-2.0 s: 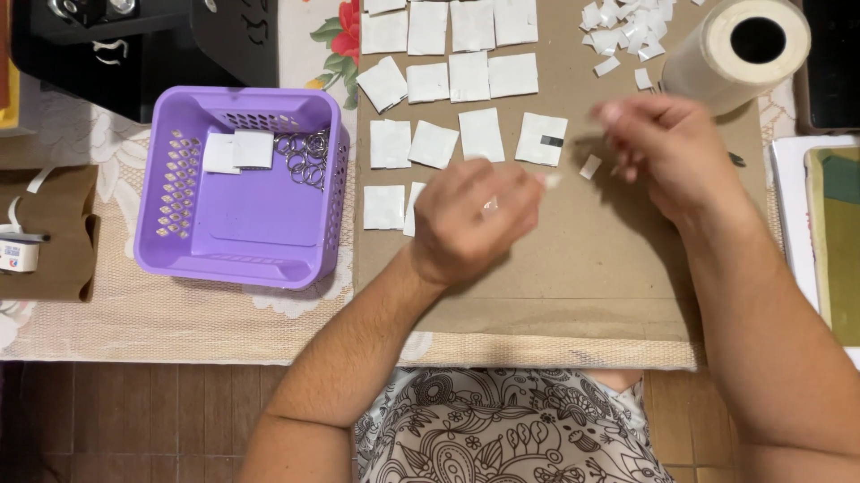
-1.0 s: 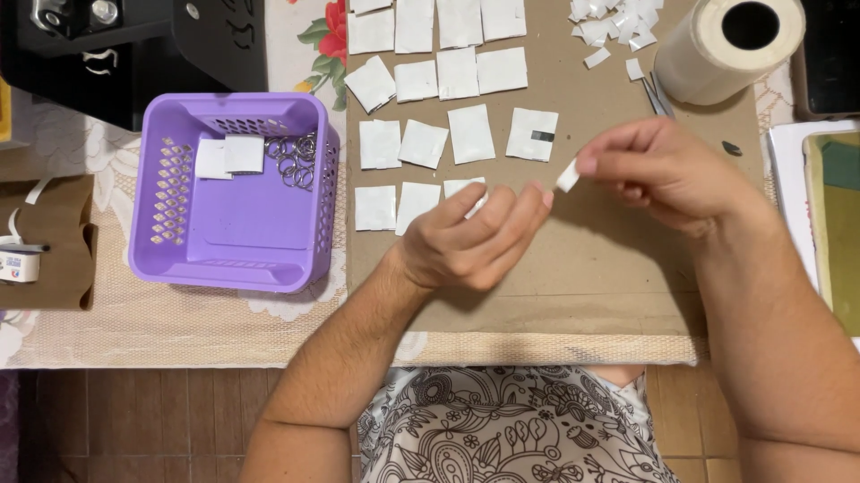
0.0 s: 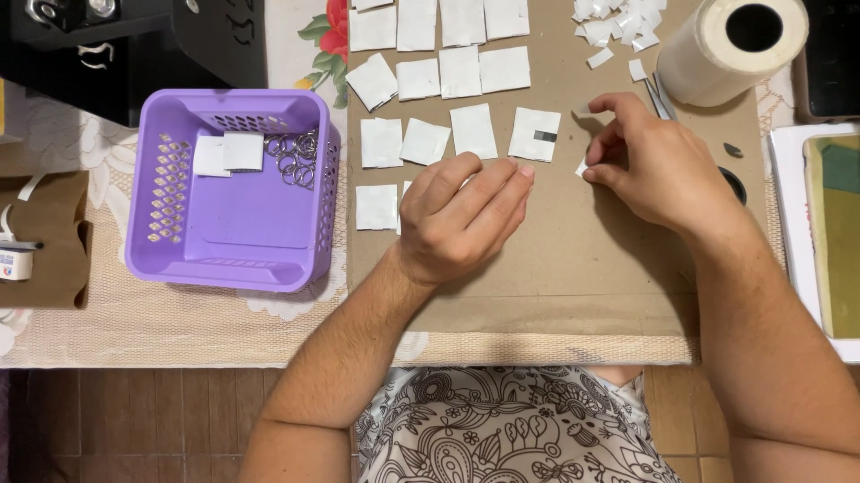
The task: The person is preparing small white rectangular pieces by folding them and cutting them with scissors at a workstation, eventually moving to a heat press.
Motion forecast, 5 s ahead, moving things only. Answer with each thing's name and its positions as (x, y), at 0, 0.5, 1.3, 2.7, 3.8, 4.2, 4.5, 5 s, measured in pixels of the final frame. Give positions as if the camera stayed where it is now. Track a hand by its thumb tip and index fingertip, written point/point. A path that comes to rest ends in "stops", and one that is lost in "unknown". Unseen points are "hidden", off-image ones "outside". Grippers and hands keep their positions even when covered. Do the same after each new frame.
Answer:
small translucent tape piece: (582, 110) (580, 110) (594, 100) (580, 110) (559, 169) (557, 178) (627, 151) (821, 77)
small translucent tape piece: (583, 168) (584, 169) (550, 177) (538, 191) (538, 199) (538, 198) (568, 169) hidden
small white backing paper scrap: hidden hidden hidden hidden (536, 209) (537, 211) (526, 174) (625, 53)
left hand: (524, 172)/(524, 174) (516, 169)/(520, 169) (533, 190)/(543, 195) (528, 187)/(527, 195) (533, 190)/(536, 198) (532, 194)/(536, 202) (511, 165)/(518, 172) (608, 28)/(615, 32)
right hand: (590, 174)/(591, 113) (587, 172)/(589, 113) (552, 194)/(610, 114) (549, 197)/(595, 119) (543, 204)/(568, 167) (542, 203)/(566, 176) (595, 164)/(599, 158) (741, 93)/(842, 92)

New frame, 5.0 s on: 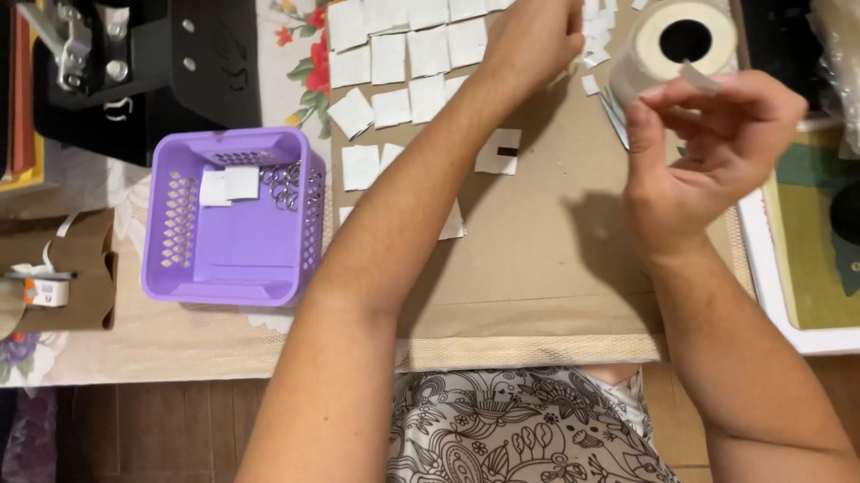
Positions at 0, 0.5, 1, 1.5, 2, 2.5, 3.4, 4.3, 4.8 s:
white paper-wrapped square: (242, 182) (242, 182) (247, 178) (252, 184) (256, 202) (261, 213) (250, 255) (261, 201) (444, 192)
small translucent tape piece: (700, 78) (659, 88) (645, 84) (641, 86) (634, 86) (629, 88) hidden (575, 99) (505, 129)
left hand: (560, 42)/(566, 45) (357, 119)/(355, 124) (259, 191)/(241, 202) (267, 200)/(250, 213) (267, 221)/(254, 232) (261, 225)/(262, 196) (254, 271)/(249, 241) (275, 212)/(247, 196) (452, 190)/(443, 184)
right hand: (641, 96)/(717, 90) (616, 103)/(679, 94) (598, 106)/(651, 89) (593, 111)/(649, 94) (588, 112)/(643, 95) (585, 111)/(638, 95) (581, 111)/(628, 94) (538, 147)/(579, 105) (489, 205)/(516, 139)

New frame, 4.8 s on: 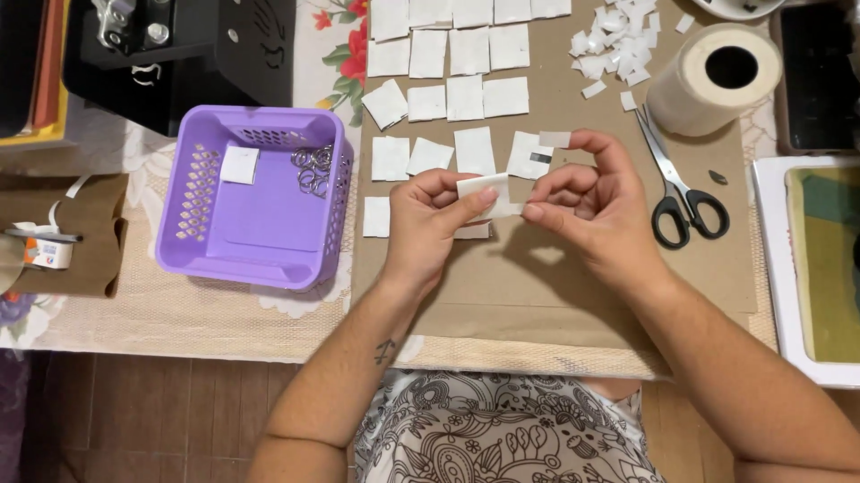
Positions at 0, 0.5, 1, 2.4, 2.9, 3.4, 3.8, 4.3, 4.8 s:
white paper-wrapped square: (484, 196) (491, 208) (493, 208) (502, 207) (503, 204) (510, 192) (510, 201) (505, 203) (493, 191)
small translucent tape piece: (555, 140) (540, 144) (540, 143) (546, 174) (543, 156) (558, 150) (550, 145) (566, 132) (527, 192)
left hand: (492, 194)/(482, 187) (501, 202)/(493, 196) (503, 204)/(497, 194) (513, 217)/(503, 201) (506, 208)/(514, 194) (502, 205)/(487, 199) (516, 214)/(509, 191) (513, 211)/(507, 194) (502, 198)/(498, 178)
right hand: (530, 213)/(564, 150) (520, 214)/(547, 152) (521, 210)/(550, 152) (522, 220)/(558, 177) (523, 212)/(556, 155) (523, 205)/(569, 155) (522, 218)/(560, 151) (534, 191)/(571, 139) (522, 196)/(532, 193)

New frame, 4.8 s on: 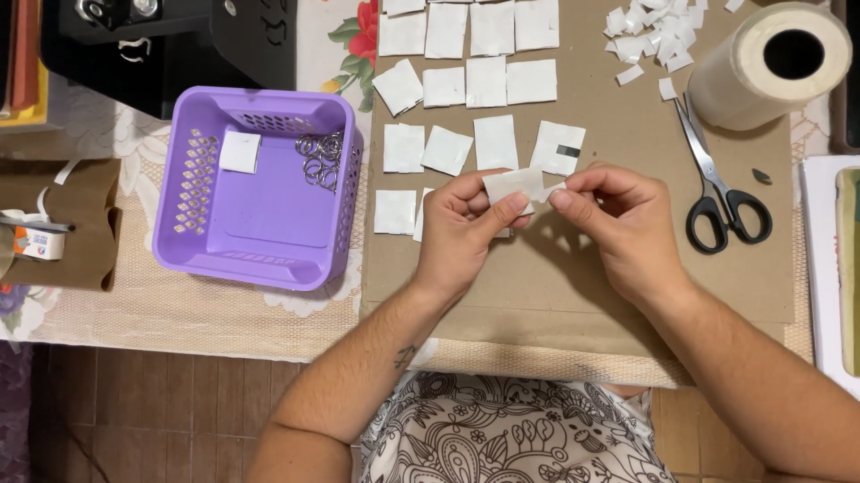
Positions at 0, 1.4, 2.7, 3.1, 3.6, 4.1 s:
white paper-wrapped square: (513, 189) (511, 210) (512, 216) (449, 243) (472, 269) (545, 232)
left hand: (524, 198)/(519, 174) (534, 217)/(530, 199) (530, 223)/(513, 172) (468, 248)/(455, 194) (493, 266)/(489, 221) (544, 225)/(536, 192)
right hand: (546, 196)/(557, 192) (543, 206)/(559, 195) (539, 196)/(536, 194) (575, 165)/(557, 153) (596, 144)/(590, 138) (640, 120)/(643, 109)

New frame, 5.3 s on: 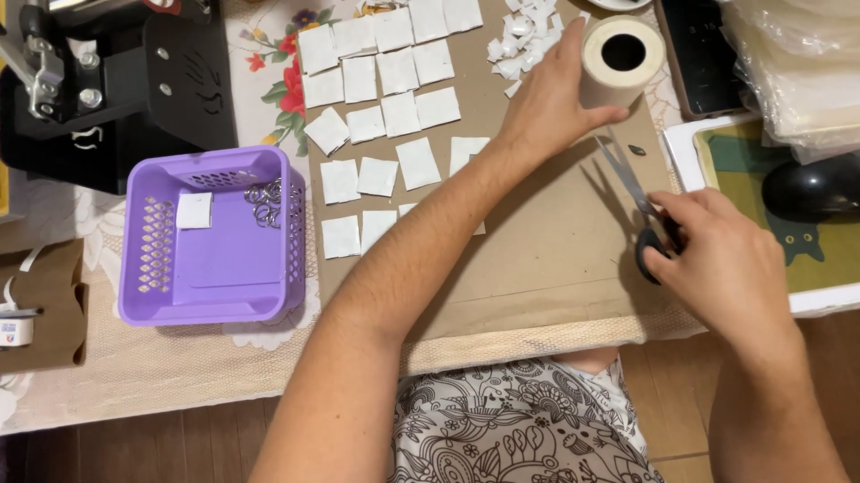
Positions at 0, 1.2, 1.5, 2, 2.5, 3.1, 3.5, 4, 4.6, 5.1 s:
black-handled scissors: (644, 207) (727, 131) (723, 148) (678, 248) (631, 275) (618, 257) (618, 255) (618, 255) (621, 259) (669, 260)
roll of white tape: (617, 67) (663, 67) (619, 65) stops
left hand: (632, 116)/(581, 19) (649, 54)/(666, 29) (610, 172)/(650, 143) (590, 182)/(608, 127) (581, 218)/(601, 146) (581, 221)/(602, 155) (583, 224)/(604, 156) (584, 222)/(604, 157) (585, 226)/(606, 156) (582, 209)/(598, 137)
right hand: (657, 253)/(652, 199) (678, 178)/(701, 135) (699, 193)/(692, 134) (653, 319)/(645, 254) (609, 332)/(613, 309) (598, 321)/(603, 298) (597, 319)/(604, 300) (596, 317)/(600, 296) (599, 314)/(602, 299) (628, 298)/(639, 287)

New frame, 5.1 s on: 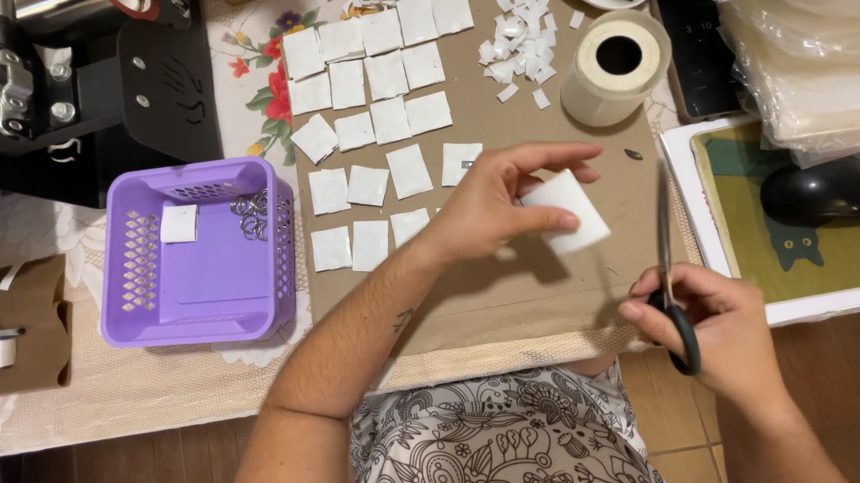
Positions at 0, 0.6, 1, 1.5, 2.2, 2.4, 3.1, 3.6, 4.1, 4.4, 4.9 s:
black-handled scissors: (665, 271) (608, 227) (552, 273) (561, 273) (571, 275) (576, 273) (588, 267) (588, 265) (581, 268) (580, 267) (572, 287)
wide white tape rectangle: (566, 212) (509, 228) (507, 224) (520, 224) (527, 229) (534, 228) stops
narrow white tape strip: hidden hidden hidden (552, 217) (563, 216) (568, 215) (568, 216) (571, 189) (565, 196) (565, 197) hidden
left hand: (576, 226)/(592, 151) (510, 229)/(511, 222) (510, 219)/(507, 220) (524, 219)/(518, 219) (535, 221)/(531, 226) (542, 222)/(541, 220) (575, 205)/(569, 203) (553, 190)/(555, 191) (546, 199)/(551, 195) (544, 200)/(550, 196) (533, 242)/(564, 220)
right hand: (624, 313)/(635, 301) (550, 264)/(566, 247) (522, 328)/(539, 306) (530, 327)/(546, 305) (545, 327)/(555, 314) (551, 327)/(560, 313) (563, 310)/(574, 293) (559, 313)/(571, 304) (554, 321)/(562, 304) (555, 320)/(563, 305) (555, 341)/(558, 319)

